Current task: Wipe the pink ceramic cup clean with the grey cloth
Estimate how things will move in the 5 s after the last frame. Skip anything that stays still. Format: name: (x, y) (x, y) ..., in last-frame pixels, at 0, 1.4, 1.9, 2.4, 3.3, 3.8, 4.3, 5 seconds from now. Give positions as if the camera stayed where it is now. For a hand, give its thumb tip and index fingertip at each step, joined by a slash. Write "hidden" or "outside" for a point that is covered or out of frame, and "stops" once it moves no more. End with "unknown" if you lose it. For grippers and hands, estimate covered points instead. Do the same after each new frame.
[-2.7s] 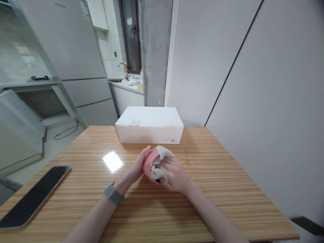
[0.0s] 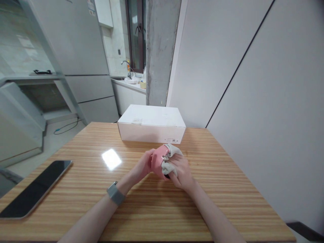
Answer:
pink ceramic cup: (160, 162) (163, 160) (152, 170) (163, 159) (164, 159) (153, 169) (159, 154) (162, 166)
grey cloth: (171, 159) (173, 157) (162, 166) (174, 154) (175, 156) (163, 168) (175, 155) (175, 152)
left hand: (157, 149)/(166, 152) (159, 155)/(167, 154) (155, 148)/(165, 155) (161, 156)/(167, 153) (161, 156)/(167, 153) (160, 154)/(163, 157) (160, 153)/(159, 146) (151, 147)/(163, 153)
right hand: (167, 171)/(160, 169) (171, 165)/(165, 169) (159, 177)/(154, 175) (174, 160)/(168, 167) (174, 161)/(168, 167) (159, 184)/(153, 177) (181, 149)/(173, 152) (174, 147)/(168, 149)

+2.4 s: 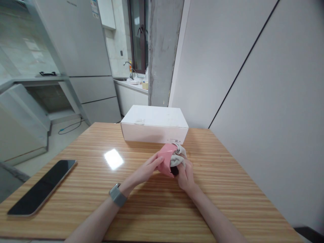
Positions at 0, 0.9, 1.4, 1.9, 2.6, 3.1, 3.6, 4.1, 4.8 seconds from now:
pink ceramic cup: (166, 160) (168, 160) (156, 170) (162, 155) (165, 167) (161, 161) (169, 161) (167, 162) (170, 167)
grey cloth: (178, 155) (178, 157) (166, 169) (178, 156) (178, 153) (173, 156) (174, 153) (176, 151) (178, 152)
left hand: (164, 157)/(170, 153) (164, 157)/(170, 153) (163, 155)/(166, 158) (163, 154)/(163, 147) (154, 148)/(166, 153) (153, 147)/(160, 149) (157, 149)/(166, 156) (158, 152)/(160, 156) (161, 154)/(168, 158)
right hand: (178, 161)/(171, 167) (178, 162)/(171, 168) (163, 185)/(156, 178) (184, 150)/(176, 152) (178, 148)/(171, 150) (174, 150)/(168, 148) unknown

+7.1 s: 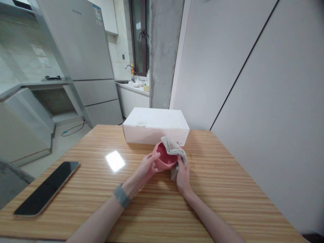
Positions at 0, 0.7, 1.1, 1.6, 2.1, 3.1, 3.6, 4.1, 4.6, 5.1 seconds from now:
pink ceramic cup: (166, 157) (168, 158) (171, 166) (168, 159) (170, 170) (166, 156) (163, 154) (155, 148) (180, 157) (210, 156)
grey cloth: (176, 151) (178, 152) (178, 151) (177, 151) (176, 153) (170, 175) (172, 172) (206, 180) (222, 202) (233, 204)
left hand: (161, 154)/(166, 151) (161, 155)/(164, 156) (162, 156)/(169, 158) (161, 154)/(165, 155) (161, 156)/(166, 160) (166, 167)/(158, 140) (168, 168)/(157, 141) (159, 154)/(150, 143) (187, 168)/(177, 146) (218, 171)/(209, 148)
right hand: (179, 155)/(175, 150) (181, 155)/(176, 151) (186, 149)/(179, 149) (181, 154)/(176, 151) (184, 152)/(178, 151) (175, 153)/(166, 151) (176, 154)/(168, 151) (212, 161)/(198, 166) (228, 186)/(222, 176) (239, 190)/(229, 181)

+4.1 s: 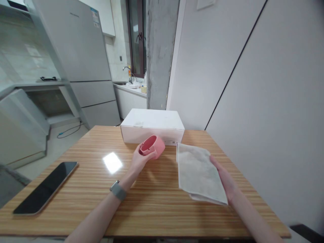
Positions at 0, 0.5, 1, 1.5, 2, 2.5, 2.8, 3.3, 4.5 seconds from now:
pink ceramic cup: (152, 147) (176, 155) (204, 154) stops
grey cloth: (198, 174) (213, 195) (224, 197) stops
left hand: (156, 152)/(147, 142) (182, 164)/(173, 145) (211, 167)/(202, 146) (207, 168)/(194, 141) (154, 188)/(154, 191) (150, 192)/(152, 194) (152, 192)/(151, 195) stops
right hand: (205, 158)/(193, 163) (219, 180)/(215, 172) (230, 184)/(221, 176) (231, 183)/(223, 175) (173, 189)/(172, 193) (162, 190)/(163, 196) stops

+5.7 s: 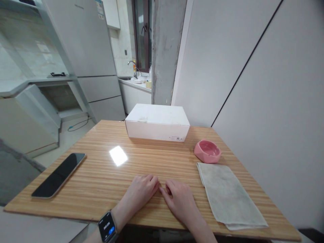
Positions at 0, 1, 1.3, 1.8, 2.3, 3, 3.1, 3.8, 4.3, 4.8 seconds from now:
pink ceramic cup: (208, 151) (211, 151) (179, 147) (129, 139) stops
grey cloth: (228, 194) (228, 194) (228, 194) (228, 194) (222, 193) (162, 194) (155, 196) (103, 189) (99, 192) (99, 192)
left hand: (156, 182)/(154, 186) (224, 156)/(211, 141) (185, 150)/(179, 136) (134, 139)/(124, 133) (132, 138)/(119, 129) (158, 219)/(143, 171) (150, 202)/(146, 177) (92, 171)/(92, 167) (154, 181)/(154, 188) (155, 184)/(155, 190)
right hand: (163, 186)/(166, 192) (175, 193)/(172, 195) (174, 190)/(174, 199) (197, 177)/(196, 181) (224, 168)/(226, 170) (182, 170)/(181, 170) (173, 171)/(172, 173) (195, 177)/(194, 181) (173, 180)/(173, 189) (171, 183)/(171, 189)

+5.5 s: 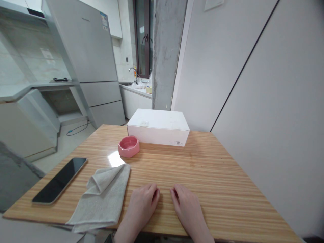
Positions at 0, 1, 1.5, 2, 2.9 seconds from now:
pink ceramic cup: (129, 146) (129, 146) (129, 146) (130, 145) (160, 150)
left hand: (156, 189)/(156, 196) (156, 190)/(156, 197) (157, 191)/(156, 198) (138, 147)/(123, 135) (167, 155)/(160, 140)

